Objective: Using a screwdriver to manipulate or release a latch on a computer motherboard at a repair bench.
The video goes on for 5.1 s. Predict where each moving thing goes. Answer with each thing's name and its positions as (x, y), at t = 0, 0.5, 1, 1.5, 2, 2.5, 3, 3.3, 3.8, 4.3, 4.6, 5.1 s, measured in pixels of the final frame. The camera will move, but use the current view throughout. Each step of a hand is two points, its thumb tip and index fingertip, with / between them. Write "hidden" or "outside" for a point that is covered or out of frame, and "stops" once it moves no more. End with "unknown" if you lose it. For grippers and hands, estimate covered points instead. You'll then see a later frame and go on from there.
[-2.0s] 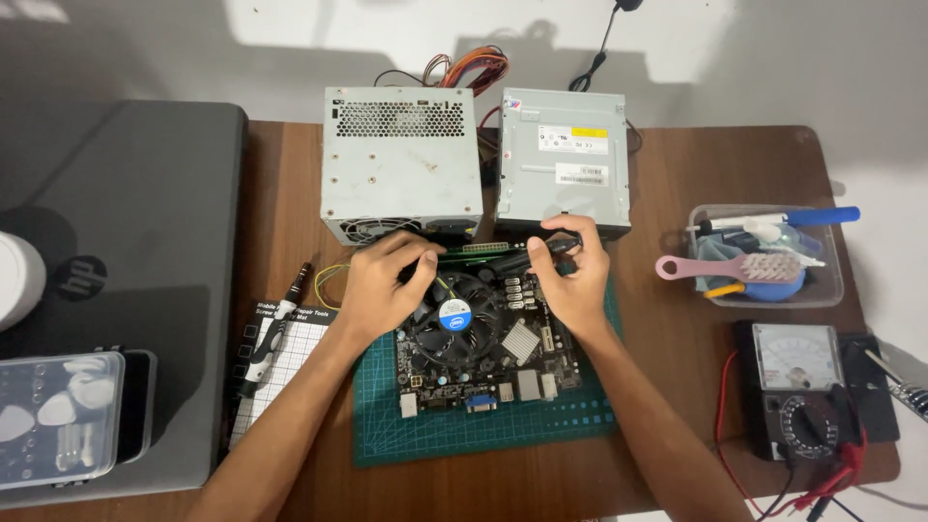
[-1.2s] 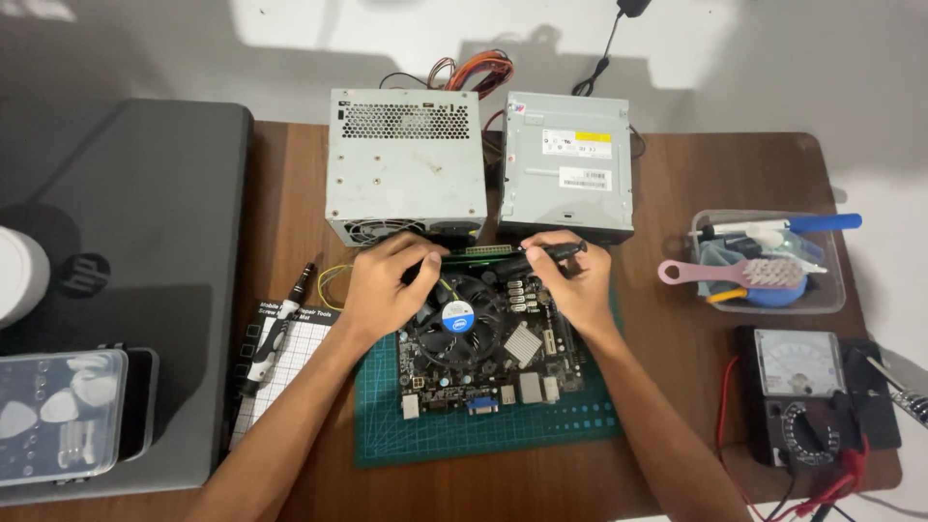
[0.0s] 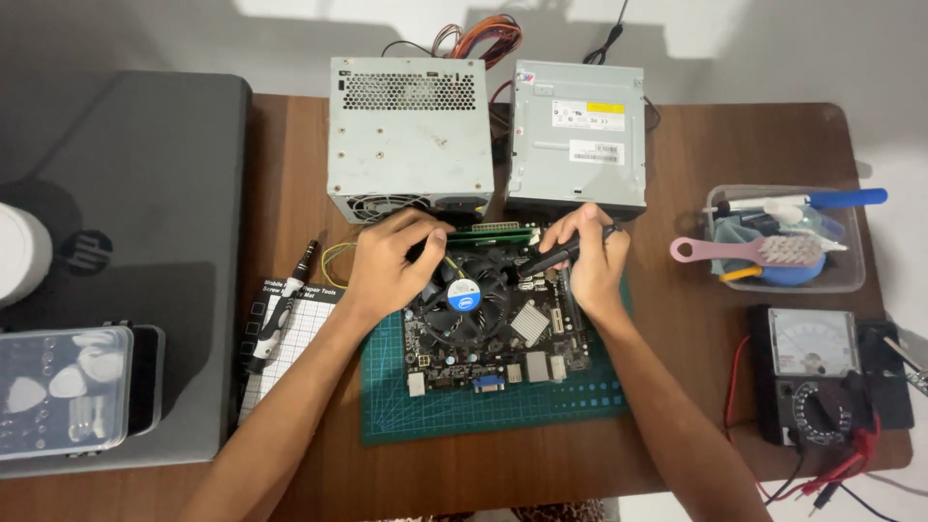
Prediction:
right hand: (590, 202)/(561, 246) (585, 204)/(560, 243) (579, 204)/(562, 243) (577, 205)/(561, 244) (575, 205)/(563, 243) (573, 205)/(560, 244) (573, 206)/(559, 243) (574, 204)/(561, 241) (579, 202)/(559, 242) (608, 202)/(576, 245) (615, 203)/(575, 236) (617, 202)/(576, 237)

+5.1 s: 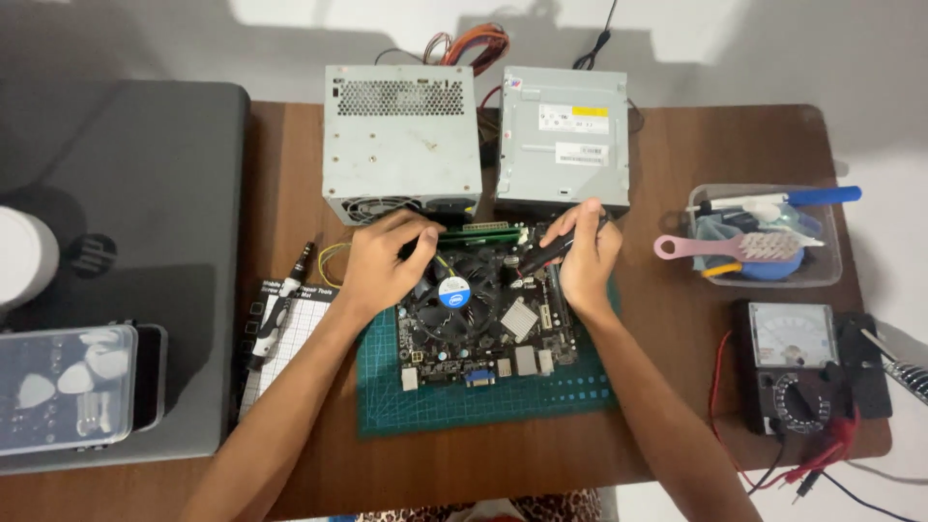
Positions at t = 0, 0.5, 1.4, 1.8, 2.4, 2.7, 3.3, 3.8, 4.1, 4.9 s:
black pen-shaped hand tool: (558, 246) (564, 237) (566, 241) (564, 241) (571, 245) (579, 244) (584, 248) (585, 242) (587, 240) (584, 254)
right hand: (599, 201)/(562, 235) (598, 198)/(562, 230) (600, 199)/(563, 233) (608, 197)/(565, 231) (616, 196)/(575, 236) (629, 196)/(587, 234) (621, 202)/(585, 242) (625, 213)/(588, 238) (630, 225)/(591, 233) (631, 225)/(588, 252)

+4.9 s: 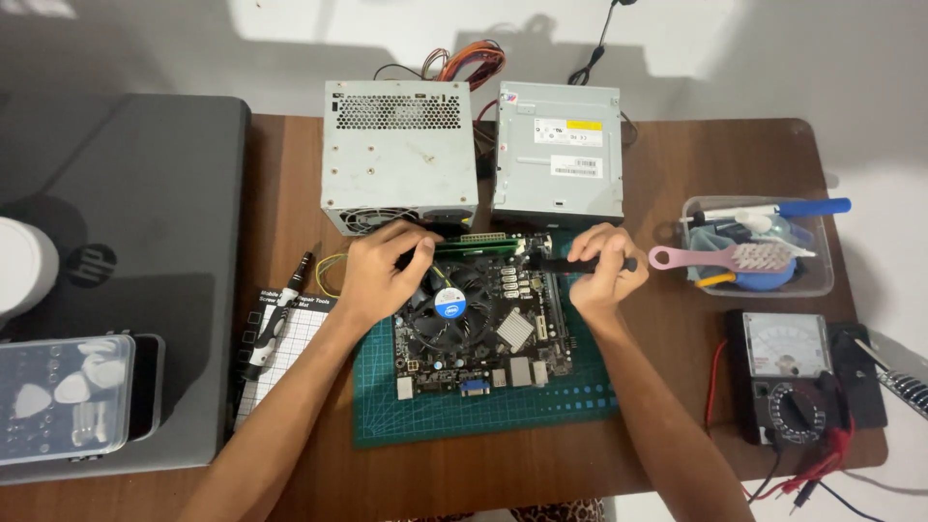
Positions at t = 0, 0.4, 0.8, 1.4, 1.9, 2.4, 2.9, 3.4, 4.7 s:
black pen-shaped hand tool: (579, 265) (576, 257) (583, 257) (582, 255) (581, 257) (567, 250) (562, 250) (550, 251) (553, 246)
right hand: (624, 236)/(582, 263) (618, 232)/(578, 256) (633, 220)/(585, 251) (635, 215)/(584, 251) (625, 213)/(581, 254) (607, 206)/(568, 243) (600, 206)/(565, 242) (545, 217)/(548, 237) (580, 214)/(557, 237)

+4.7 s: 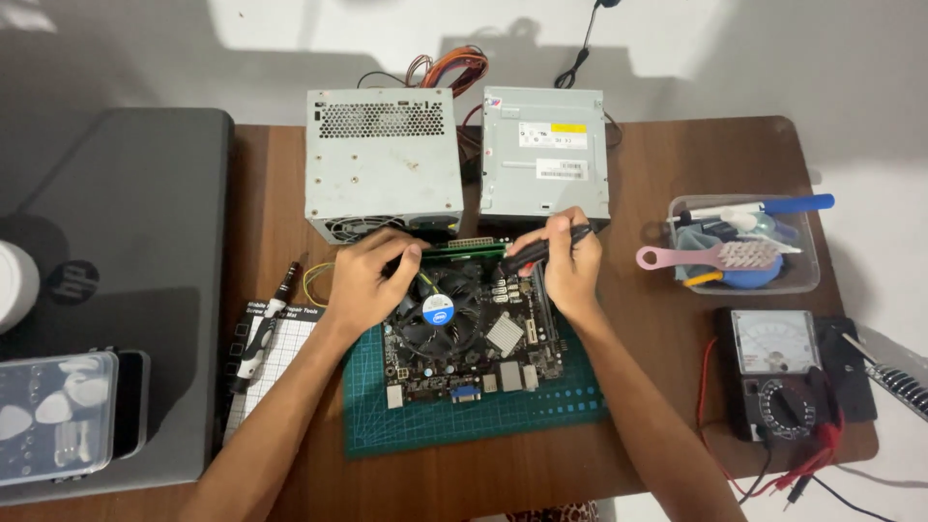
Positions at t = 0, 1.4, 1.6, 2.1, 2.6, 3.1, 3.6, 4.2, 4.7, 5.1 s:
black pen-shaped hand tool: (539, 249) (563, 252) (568, 250) (559, 263) (554, 257) stops
right hand: (564, 216)/(543, 240) (580, 215)/(560, 243) (580, 215)/(556, 241) (572, 227)/(551, 249) stops

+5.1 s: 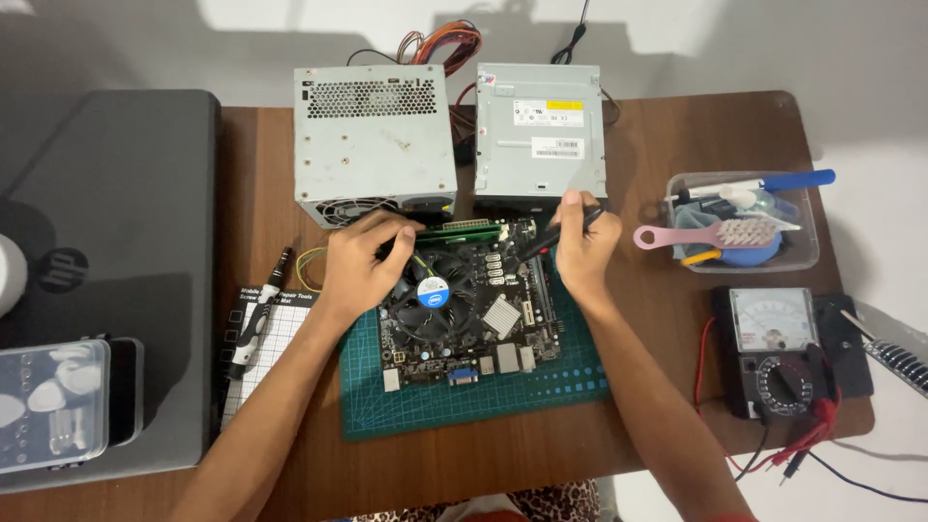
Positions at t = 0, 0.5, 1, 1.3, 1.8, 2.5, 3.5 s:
right hand: (571, 193)/(555, 231) (564, 195)/(546, 234) (564, 195)/(554, 237) (556, 200)/(553, 244) (572, 198)/(555, 232) (553, 206)/(556, 245) (570, 193)/(567, 231)

